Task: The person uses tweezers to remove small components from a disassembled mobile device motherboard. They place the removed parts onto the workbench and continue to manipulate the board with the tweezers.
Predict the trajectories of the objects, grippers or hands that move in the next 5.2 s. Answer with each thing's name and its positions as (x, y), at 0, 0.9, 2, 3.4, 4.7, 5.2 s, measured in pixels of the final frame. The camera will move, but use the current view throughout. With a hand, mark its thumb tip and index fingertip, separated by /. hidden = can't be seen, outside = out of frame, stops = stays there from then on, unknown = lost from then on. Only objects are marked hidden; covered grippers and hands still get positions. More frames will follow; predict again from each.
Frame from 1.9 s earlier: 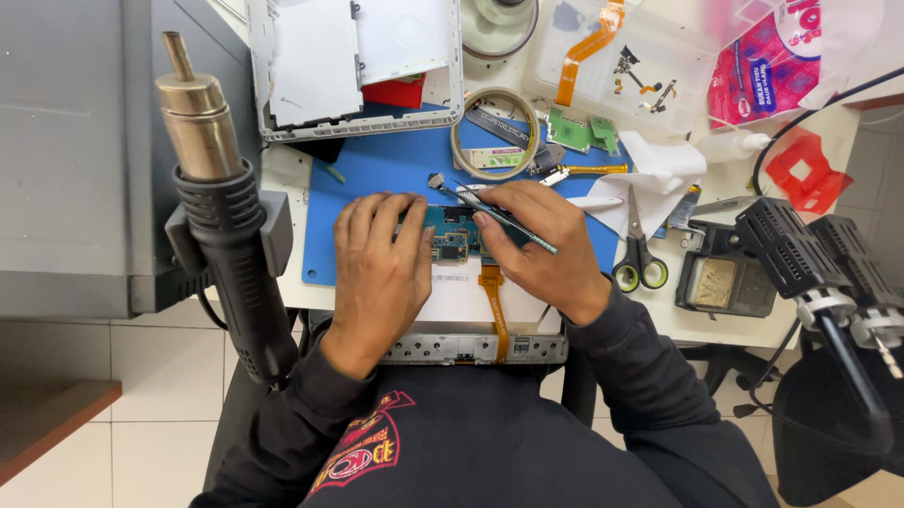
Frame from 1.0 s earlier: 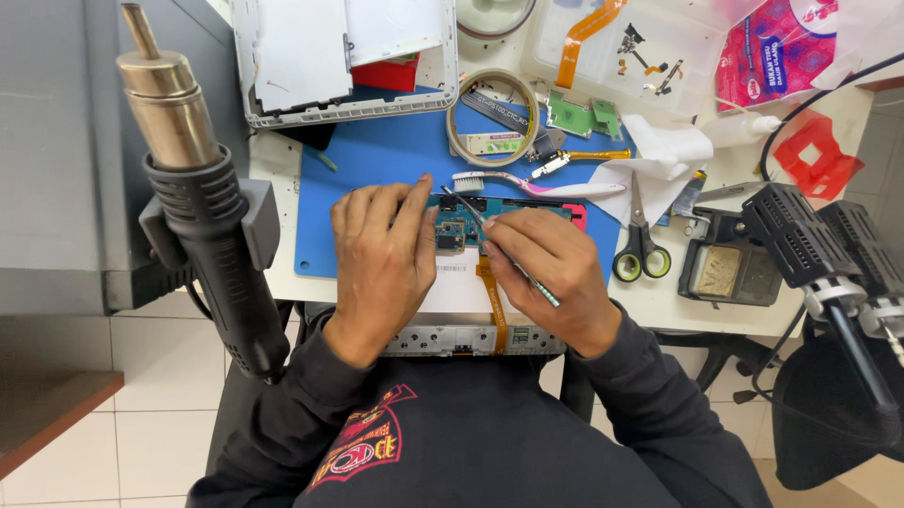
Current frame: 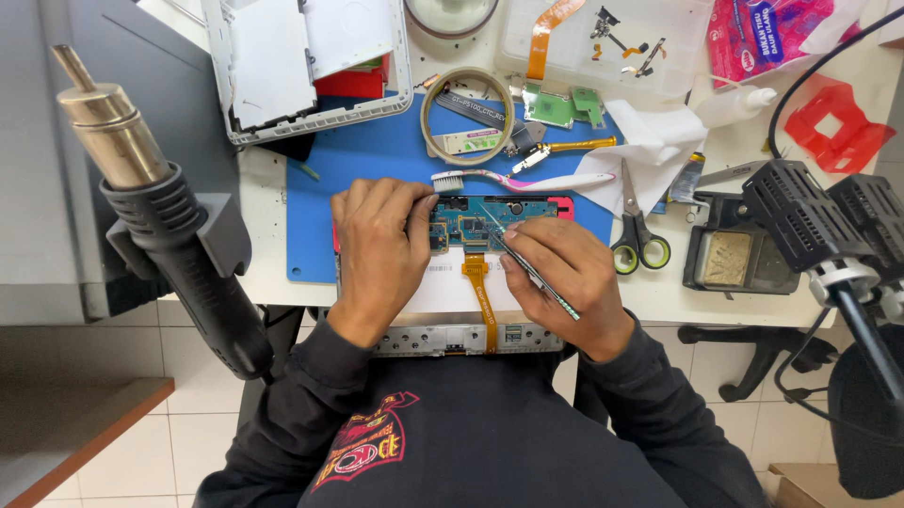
metal tweezers with green patterned grip: (528, 267) (511, 257) (466, 243) (469, 225) (469, 244) (543, 243)
left hand: (432, 196)/(431, 198) (405, 217)/(421, 207) (399, 224)/(427, 210) (401, 228)/(425, 211) (405, 231)/(429, 209) (418, 224)/(431, 205)
right hand: (503, 254)/(501, 240) (485, 246)/(482, 229) (445, 259)/(436, 252) (452, 235)/(435, 228) (452, 257)/(443, 246) (528, 242)/(512, 194)

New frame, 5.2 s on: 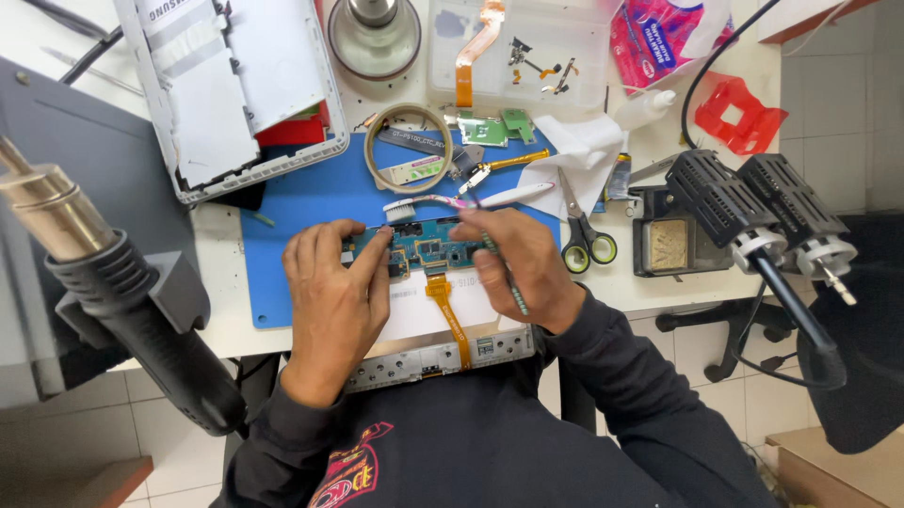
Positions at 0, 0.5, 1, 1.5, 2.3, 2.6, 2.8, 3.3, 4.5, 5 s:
metal tweezers with green patterned grip: (494, 254) (563, 213) (516, 221) (569, 170) (551, 145) (552, 144) (553, 142) (562, 147) (467, 293) (480, 242)
tiny flex cable with orange connector: (516, 76) (516, 76) (516, 76) (516, 76) (516, 76) (516, 76) (521, 80) (520, 65) (388, 239) (388, 238)
left hand: (377, 253)/(387, 235) (387, 244)/(390, 224) (379, 242)/(382, 223) (387, 241)/(390, 223) (390, 243)/(393, 223) (392, 245)/(393, 223) (392, 245)/(393, 223) (392, 244)/(391, 222) (371, 229)/(382, 221) (368, 236)/(377, 214)
right hand: (480, 255)/(459, 213) (553, 196)/(530, 161) (502, 216)/(498, 190) (540, 153)/(558, 137) (536, 137)/(544, 123) (535, 134)/(542, 121) (537, 132)/(542, 120) (546, 135)/(550, 123) (445, 294)/(442, 279) (450, 251)/(448, 240)

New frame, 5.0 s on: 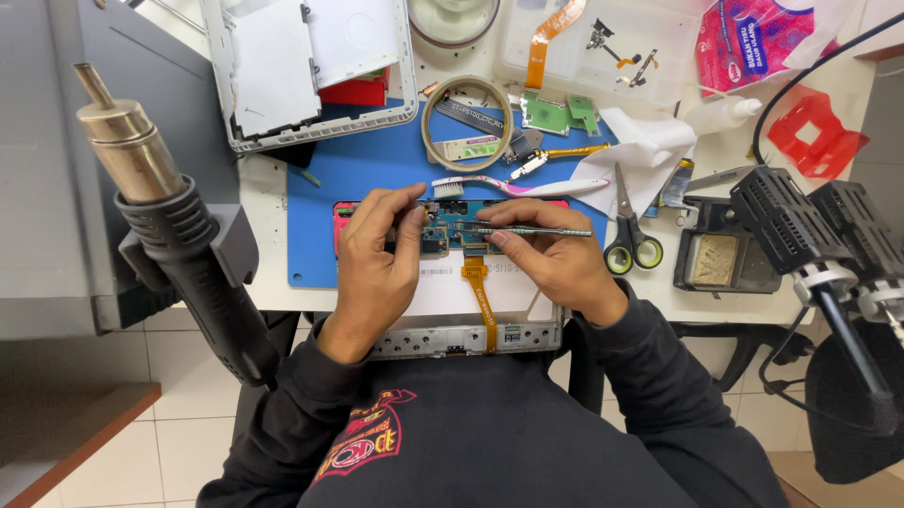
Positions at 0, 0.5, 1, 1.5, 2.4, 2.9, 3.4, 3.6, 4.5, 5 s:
metal tweezers with green patterned grip: (527, 230) (524, 231) (530, 214) (519, 212) (525, 216) (529, 197) stops
tiny flex cable with orange connector: (429, 212) (429, 211) (433, 210) (433, 205) (443, 211) (449, 211) (444, 211) (444, 212) (447, 213) (453, 213)
left hand: (415, 208)/(427, 187) (416, 207)/(426, 186) (418, 210)/(427, 191) (421, 213)/(432, 189) (424, 215)/(432, 193) (421, 229)/(441, 202) (415, 227)/(435, 204) (416, 227)/(435, 204) (418, 232)/(439, 216) (420, 236)/(442, 222)
right hand: (494, 235)/(494, 223) (491, 235)/(489, 221) (513, 219)/(507, 204) (510, 217)/(505, 201) (514, 213)/(506, 208) (500, 198)/(497, 200) stops

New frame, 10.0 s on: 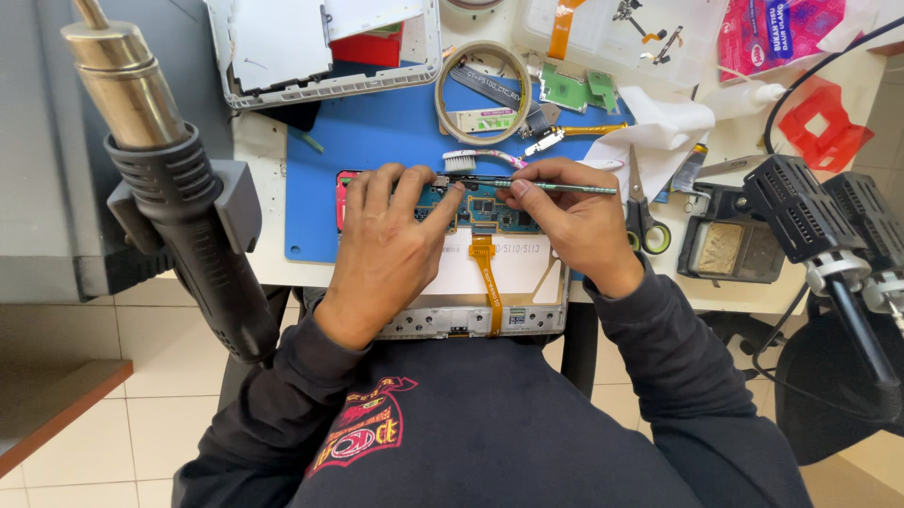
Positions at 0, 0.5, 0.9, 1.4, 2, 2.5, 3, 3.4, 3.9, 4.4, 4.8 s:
metal tweezers with green patterned grip: (538, 185) (542, 186) (536, 190) (537, 191) (535, 192) (535, 192) (533, 191) (530, 196) (563, 201) (571, 193) (660, 182)
left hand: (434, 219)/(459, 193) (432, 209)/(452, 187) (429, 215)/(454, 198) (427, 224)/(447, 206) (433, 227)/(451, 205) (442, 224)/(451, 204) (451, 218)/(455, 200) (454, 222)/(455, 201) (477, 213)/(476, 192) (477, 217)/(474, 192) (493, 223)/(492, 195)
right hand: (514, 185)/(513, 178) (518, 186)/(518, 177) (511, 190)/(511, 182) (510, 191)/(511, 182) (510, 191)/(511, 184) (511, 190)/(511, 183) (510, 189)/(509, 181) (512, 192)/(509, 184) (542, 194)/(546, 180) (557, 186)/(561, 177) (638, 165)/(653, 152)

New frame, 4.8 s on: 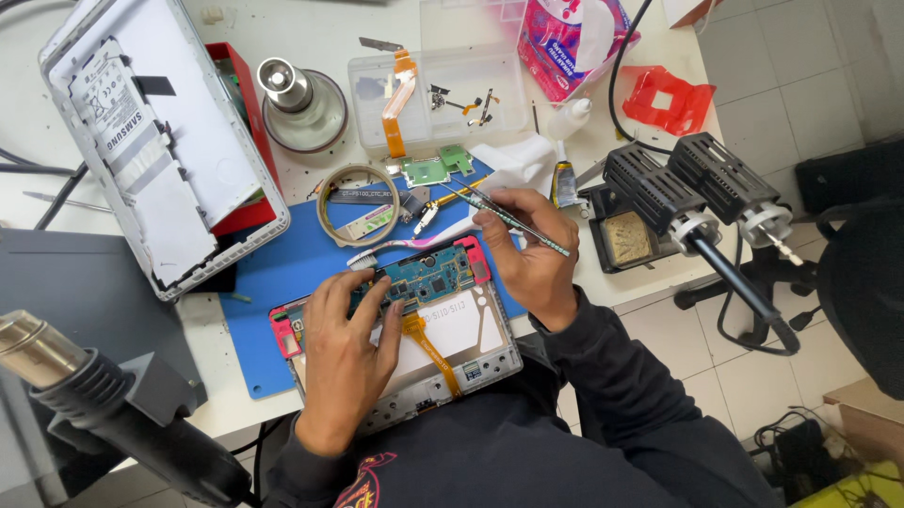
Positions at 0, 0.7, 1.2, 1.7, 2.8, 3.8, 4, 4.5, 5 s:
metal tweezers with green patterned grip: (508, 219) (505, 160) (500, 158) (498, 153) (429, 324) (420, 320) (421, 320) (435, 304) (432, 288)
small bent orange flex cable with black end: (470, 106) (470, 106) (472, 104) (473, 103) (381, 284) stops
left hand: (397, 304)/(388, 282) (400, 295)/(394, 276) (399, 294)/(391, 274) (399, 296)/(390, 274) (344, 301)/(345, 279) (358, 303)/(364, 281) stops
right hand: (482, 214)/(493, 198) (491, 148)/(496, 137) (485, 145)/(488, 134) (483, 140)/(484, 133) (417, 322)/(409, 318) (407, 320)/(399, 316) (408, 319)/(399, 315) (413, 306)/(413, 295) (411, 291)/(411, 280)

